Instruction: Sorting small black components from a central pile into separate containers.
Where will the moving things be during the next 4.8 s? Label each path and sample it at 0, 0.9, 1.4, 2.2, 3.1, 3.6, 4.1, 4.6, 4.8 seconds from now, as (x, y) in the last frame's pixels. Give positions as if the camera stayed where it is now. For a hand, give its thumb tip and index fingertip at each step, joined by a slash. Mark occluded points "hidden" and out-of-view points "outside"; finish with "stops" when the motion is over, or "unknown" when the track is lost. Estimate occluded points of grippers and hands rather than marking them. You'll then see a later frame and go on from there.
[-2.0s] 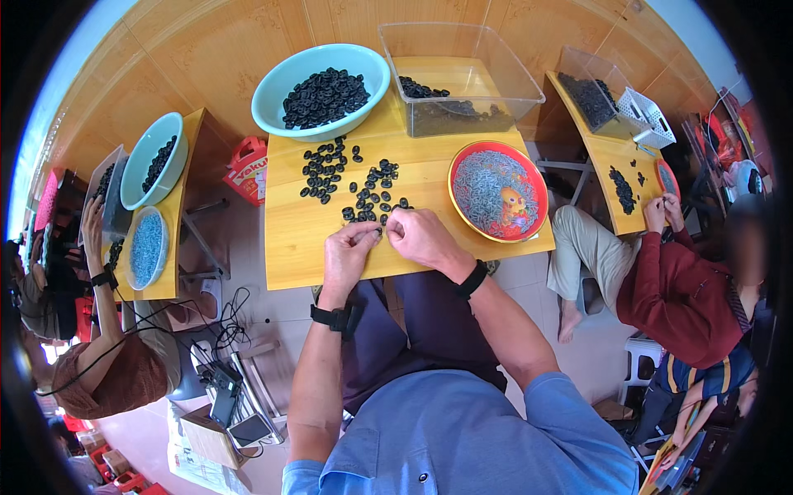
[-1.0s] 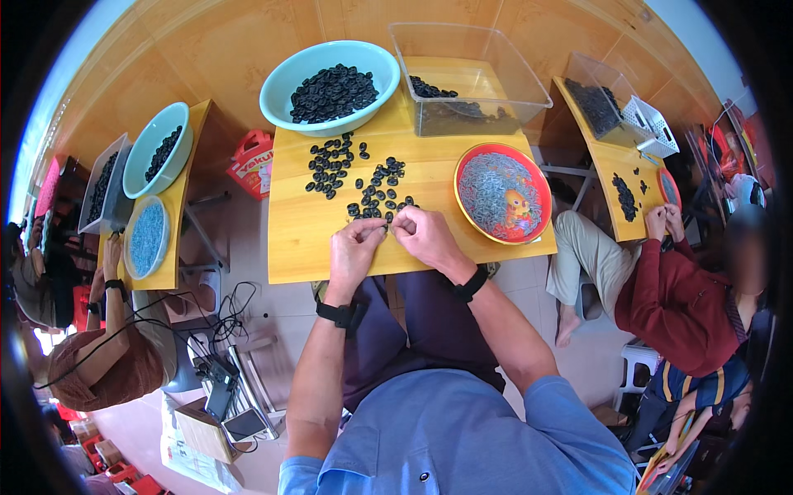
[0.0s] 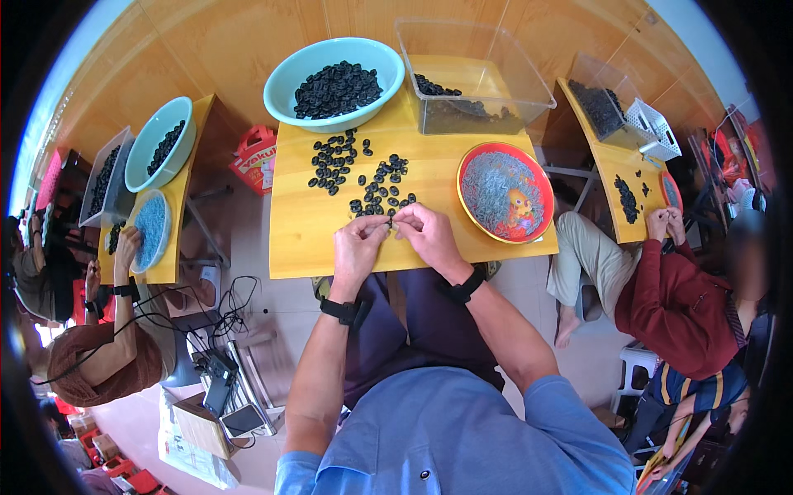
black oval plastic shell: hidden hidden hidden (411, 220) (400, 221) (402, 217) (401, 217) (396, 220) (395, 219)
right hand: (398, 224)/(398, 219) (398, 225)/(397, 223) (399, 227)/(397, 225) (414, 223)/(418, 219) (405, 223)/(400, 217) (411, 221)/(403, 210) (410, 220)/(402, 212) stops

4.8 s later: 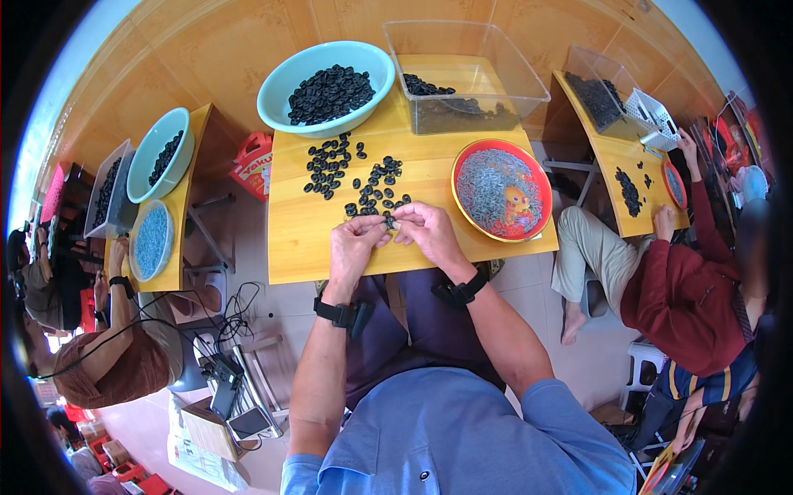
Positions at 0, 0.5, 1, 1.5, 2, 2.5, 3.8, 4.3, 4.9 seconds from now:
small black oval plastic piece: (387, 223) (389, 222) (394, 239) (394, 241) (396, 244) hidden hidden hidden hidden
black oval plastic shell: (390, 222) (391, 222) (395, 240) (395, 242) (398, 245) hidden hidden hidden hidden
left hand: (383, 225)/(383, 220) (386, 226)/(385, 221) (399, 250)/(395, 229) (401, 248)/(390, 237) (399, 249)/(396, 239) (336, 210)/(335, 202) (359, 218)/(358, 212) stops
right hand: (398, 223)/(394, 217) (399, 222)/(392, 219) (402, 234)/(399, 224) (399, 236)/(401, 226) (398, 238)/(400, 230) (407, 119)/(400, 112) (382, 186)/(376, 183) (382, 188)/(378, 187) (372, 187)/(374, 188)

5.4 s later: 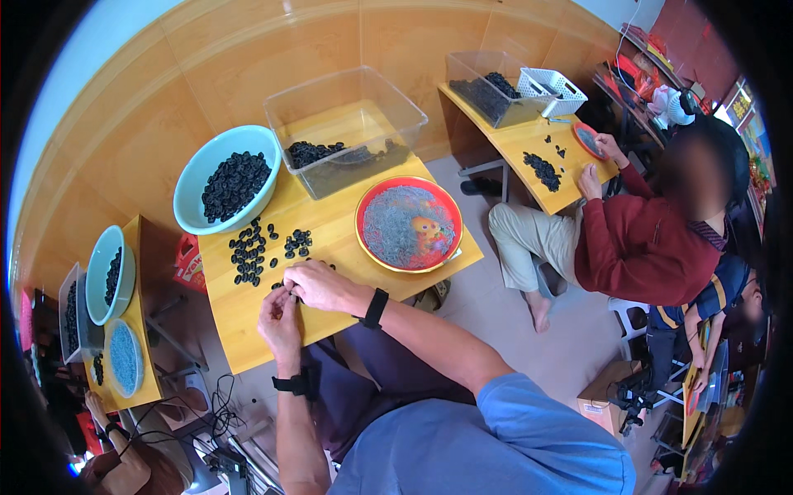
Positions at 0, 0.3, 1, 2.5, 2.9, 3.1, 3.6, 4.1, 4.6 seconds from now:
small black oval plastic piece: hidden hidden hidden (291, 292) (290, 290) (290, 292) (303, 292) (311, 296) (312, 294)
left hand: (292, 295)/(287, 287) (286, 295)/(285, 285) (288, 295)/(286, 291) (288, 297)/(285, 290) (288, 296)/(285, 290) (292, 297)/(288, 290) (303, 298)/(300, 288) (310, 301)/(307, 291) (311, 299)/(308, 292)
right hand: (297, 289)/(295, 287) (308, 283)/(308, 279) (446, 223)/(442, 224) (443, 236)/(442, 235) (432, 219)/(429, 222) (427, 223)/(425, 225) (338, 278)/(335, 277) (319, 291)/(320, 287) (317, 289)/(316, 287)

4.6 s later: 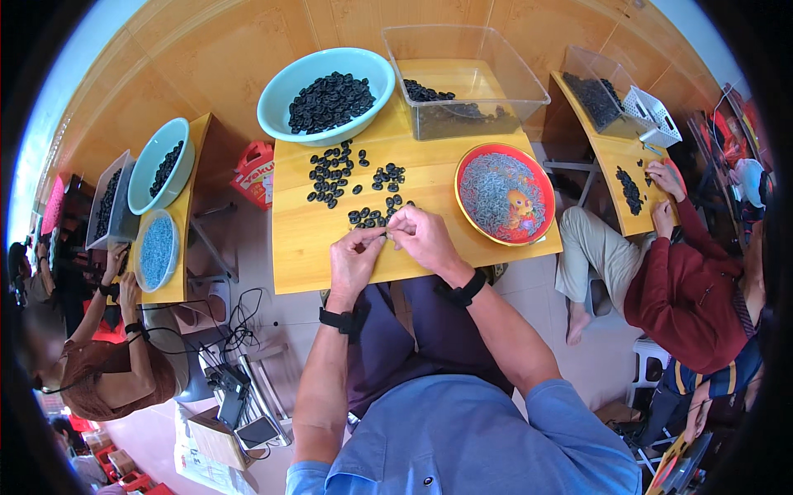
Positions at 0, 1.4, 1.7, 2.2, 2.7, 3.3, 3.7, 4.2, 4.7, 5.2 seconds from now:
black oval plastic shell: hidden (396, 229) (397, 230) (397, 230) (404, 242) (406, 242) (407, 242) (405, 235) (403, 226) (400, 229)
right hand: (392, 230)/(392, 228) (402, 228)/(396, 228) (403, 229)/(397, 229) (403, 229)/(397, 229) (413, 235)/(417, 234) (399, 234)/(400, 231) (419, 228)/(419, 227) (409, 242)/(410, 235) (410, 227)/(406, 223) unknown

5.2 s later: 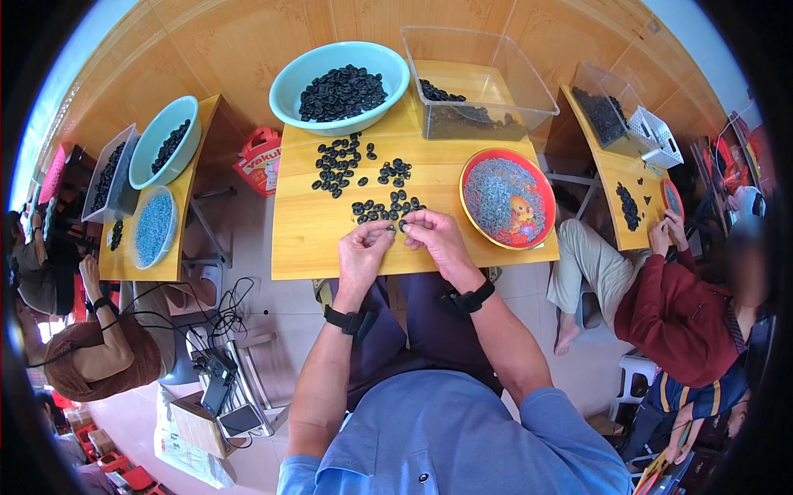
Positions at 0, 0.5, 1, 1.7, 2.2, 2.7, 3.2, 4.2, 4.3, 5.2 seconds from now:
small black oval plastic piece: (390, 228) (391, 227) (391, 228) (391, 229) (391, 229) (394, 230) (398, 236) (398, 250) (399, 253) hidden
black oval plastic shell: (403, 224) (400, 226) (400, 228) (399, 228) (397, 229) (397, 230) (399, 236) (400, 250) (400, 253) hidden
left hand: (390, 233)/(389, 223) (391, 234)/(389, 224) (390, 234)/(389, 225) (389, 234)/(387, 226) (389, 231)/(387, 224) (392, 232)/(387, 229) (399, 245)/(397, 228) (405, 256)/(398, 247) (406, 258)/(398, 250) (358, 214)/(355, 206)

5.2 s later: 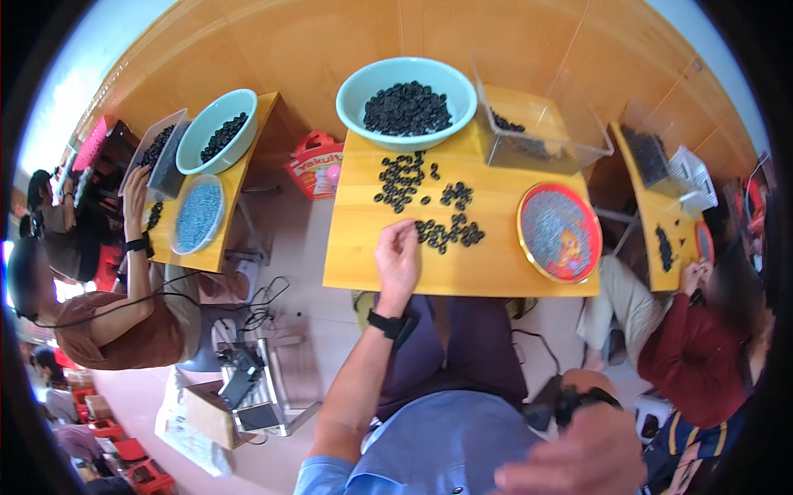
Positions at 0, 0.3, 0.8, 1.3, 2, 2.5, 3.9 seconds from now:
small black oval plastic piece: hidden hidden hidden hidden hidden (443, 254) (427, 244)
left hand: (415, 230)/(412, 222) (409, 234)/(410, 222) (450, 243)/(438, 220) (455, 246)/(440, 217) (448, 244)/(439, 221) (438, 256)/(438, 250) (425, 248)/(425, 241)
right hand: outside outside (453, 199)/(450, 176) (470, 199)/(461, 193) (457, 182)/(456, 185) (451, 255)/(450, 254) (516, 269)/(518, 268)

